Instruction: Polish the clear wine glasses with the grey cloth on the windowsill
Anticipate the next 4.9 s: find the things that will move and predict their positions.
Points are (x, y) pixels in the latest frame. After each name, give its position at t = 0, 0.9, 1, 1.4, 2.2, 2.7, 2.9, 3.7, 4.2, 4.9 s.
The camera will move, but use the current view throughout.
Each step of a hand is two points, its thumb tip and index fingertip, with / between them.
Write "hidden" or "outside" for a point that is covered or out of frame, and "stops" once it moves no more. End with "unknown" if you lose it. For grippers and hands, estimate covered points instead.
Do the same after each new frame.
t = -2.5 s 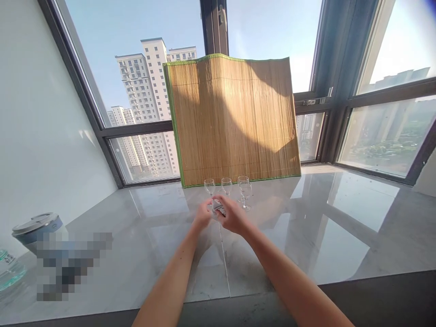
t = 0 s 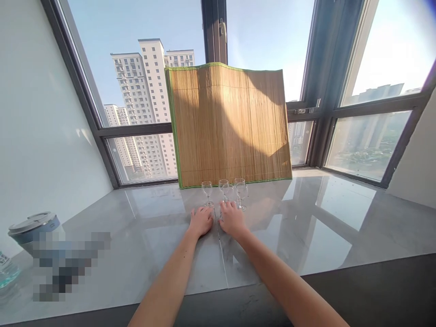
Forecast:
grey cloth: hidden (218, 218) (219, 216) (224, 215) (217, 213) (226, 202) (221, 206) (225, 211) (241, 196) (259, 197)
clear wine glass: (207, 191) (207, 191) (207, 191) (208, 192) (200, 191) (219, 200) (217, 206) (215, 209) (221, 205) (227, 207)
left hand: (210, 215)/(214, 210) (213, 212)/(216, 205) (213, 211)/(215, 205) (207, 205)/(205, 203) (203, 198)/(203, 200) (209, 203)/(212, 201) (208, 206)/(214, 206) (203, 207)/(211, 208) (215, 212)/(215, 216) (229, 217)/(228, 217)
right hand: (220, 220)/(220, 204) (223, 224)/(219, 209) (224, 223)/(221, 209) (227, 222)/(224, 205) (222, 220)/(219, 199) (226, 211)/(229, 191) (225, 214)/(220, 196) (229, 218)/(223, 200) (240, 198)/(246, 186) (260, 203)/(261, 191)

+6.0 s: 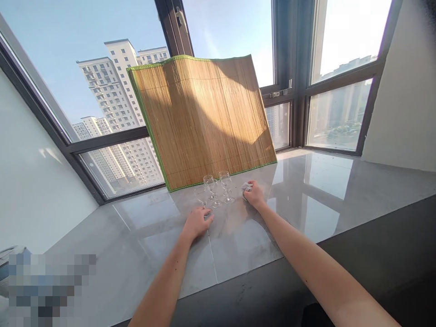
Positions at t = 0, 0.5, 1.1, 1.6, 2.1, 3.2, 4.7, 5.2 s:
grey cloth: (247, 188) (247, 189) (246, 189) (246, 189) (246, 189) (227, 198) (233, 193) (235, 194)
clear wine glass: (206, 199) (179, 197) (174, 197) stops
clear wine glass: (212, 192) (212, 192) (212, 192) (205, 196) (179, 201) stops
left hand: (213, 216)/(212, 212) (194, 211)/(190, 208) (215, 212)/(214, 203) (220, 214)/(215, 210) (196, 213)/(189, 214) (217, 218)/(218, 209) (200, 229)/(200, 225) (186, 230)/(185, 225)
right hand: (247, 193)/(248, 184) (247, 193)/(247, 184) (246, 194)/(246, 185) (246, 194)/(246, 186) (246, 194)/(246, 185) (230, 205)/(225, 195) (236, 198)/(231, 190) (237, 199)/(233, 190)

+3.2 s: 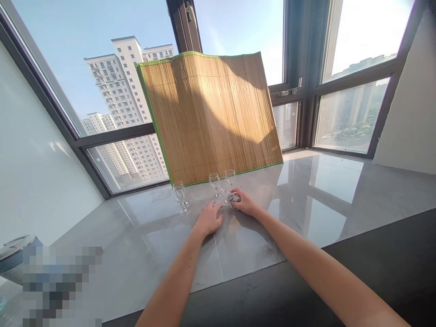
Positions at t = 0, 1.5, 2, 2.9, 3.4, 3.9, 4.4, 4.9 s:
grey cloth: (233, 197) (239, 192) (241, 193) (210, 203) (200, 206) (208, 203) (216, 200) (223, 197)
clear wine glass: (215, 183) (215, 183) (215, 183) (204, 186) (186, 192) (182, 193) stops
left hand: (222, 216)/(223, 207) (205, 226)/(205, 223) (191, 227)/(190, 222) stops
right hand: (235, 204)/(231, 194) (241, 197)/(237, 189) (243, 198)/(238, 189) (214, 205)/(207, 197) (204, 209)/(195, 202) (225, 203)/(226, 200) (227, 200)/(227, 197) (225, 201)/(222, 195)

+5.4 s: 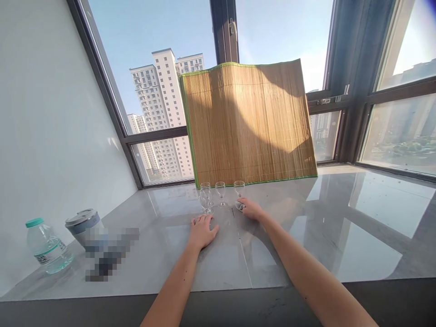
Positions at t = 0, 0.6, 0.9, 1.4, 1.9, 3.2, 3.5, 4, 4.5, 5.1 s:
grey cloth: (240, 206) (231, 211) (227, 212) (224, 213) (223, 214) (224, 217) (225, 217) (223, 209) (224, 207) (228, 198)
clear wine glass: (239, 191) (228, 194) (224, 195) (221, 196) (219, 197) stops
clear wine glass: (206, 200) (206, 200) (206, 200) (206, 200) (206, 200) (207, 206) (207, 206) (199, 203) (205, 207) (218, 209)
left hand: (217, 225)/(214, 220) (217, 225)/(214, 220) (217, 225)/(214, 219) (217, 225)/(215, 219) (217, 226)/(214, 219) (210, 217)/(207, 215) (209, 218)/(209, 219) (205, 215)/(206, 215) (203, 215)/(205, 209) (213, 219)/(218, 217)
right hand: (245, 210)/(236, 203) (235, 215)/(224, 207) (233, 216)/(222, 207) (229, 216)/(219, 207) (227, 217)/(217, 207) (221, 217)/(221, 221) (220, 217)/(228, 208) (226, 214)/(219, 201) (225, 215)/(219, 193) (232, 204)/(226, 190)

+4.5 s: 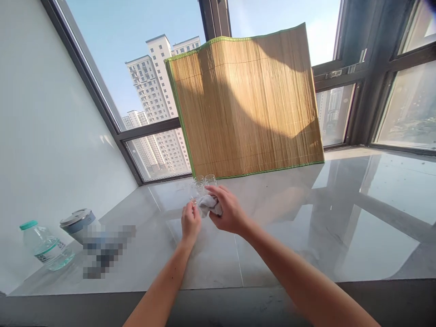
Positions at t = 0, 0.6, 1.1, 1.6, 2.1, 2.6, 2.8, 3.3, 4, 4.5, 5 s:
grey cloth: (211, 203) (220, 192) (224, 201) (226, 201) (228, 206) (223, 203) (223, 206) (228, 196) (218, 210) (215, 215) (215, 220)
clear wine glass: (200, 202) (212, 203) (215, 206) (217, 206) (217, 206) (214, 205) (214, 205) (215, 198) (193, 201) (207, 205) (209, 203)
left hand: (196, 210)/(198, 204) (206, 215)/(211, 212) (203, 214)/(209, 210) (206, 213)/(211, 210) (203, 213)/(208, 209) (205, 213)/(209, 208) (205, 213)/(208, 207) (200, 208)/(202, 210) (204, 207)/(203, 217) (209, 218)/(215, 218) (208, 216)/(209, 223)
right hand: (213, 212)/(203, 189) (225, 198)/(217, 184) (225, 209)/(217, 191) (228, 207)/(224, 186) (225, 204)/(219, 194) (219, 210)/(212, 191) (223, 214)/(210, 192) (226, 198)/(224, 181) (215, 214)/(211, 192) (214, 217)/(214, 194) (213, 219)/(212, 203)

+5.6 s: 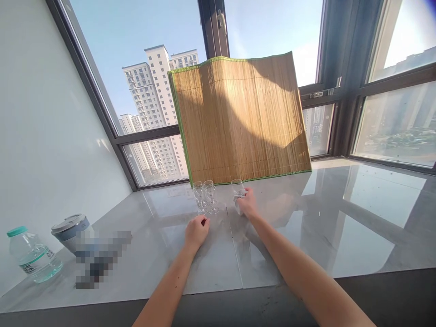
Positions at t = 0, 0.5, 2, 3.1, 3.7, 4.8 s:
grey cloth: (239, 202) (248, 197) (226, 198) (219, 198) (221, 209) (217, 211)
clear wine glass: (210, 200) (210, 200) (210, 199) (214, 201) (214, 209) (213, 211)
clear wine glass: (238, 190) (248, 186) stops
left hand: (208, 219)/(208, 226) (202, 217)/(203, 216) (205, 205)/(201, 203) (207, 212)/(207, 211) stops
right hand: (239, 200)/(244, 190) (249, 197)/(258, 188) (228, 204)/(226, 189) (226, 204)/(217, 186) (222, 207)/(215, 195) (223, 217)/(215, 194)

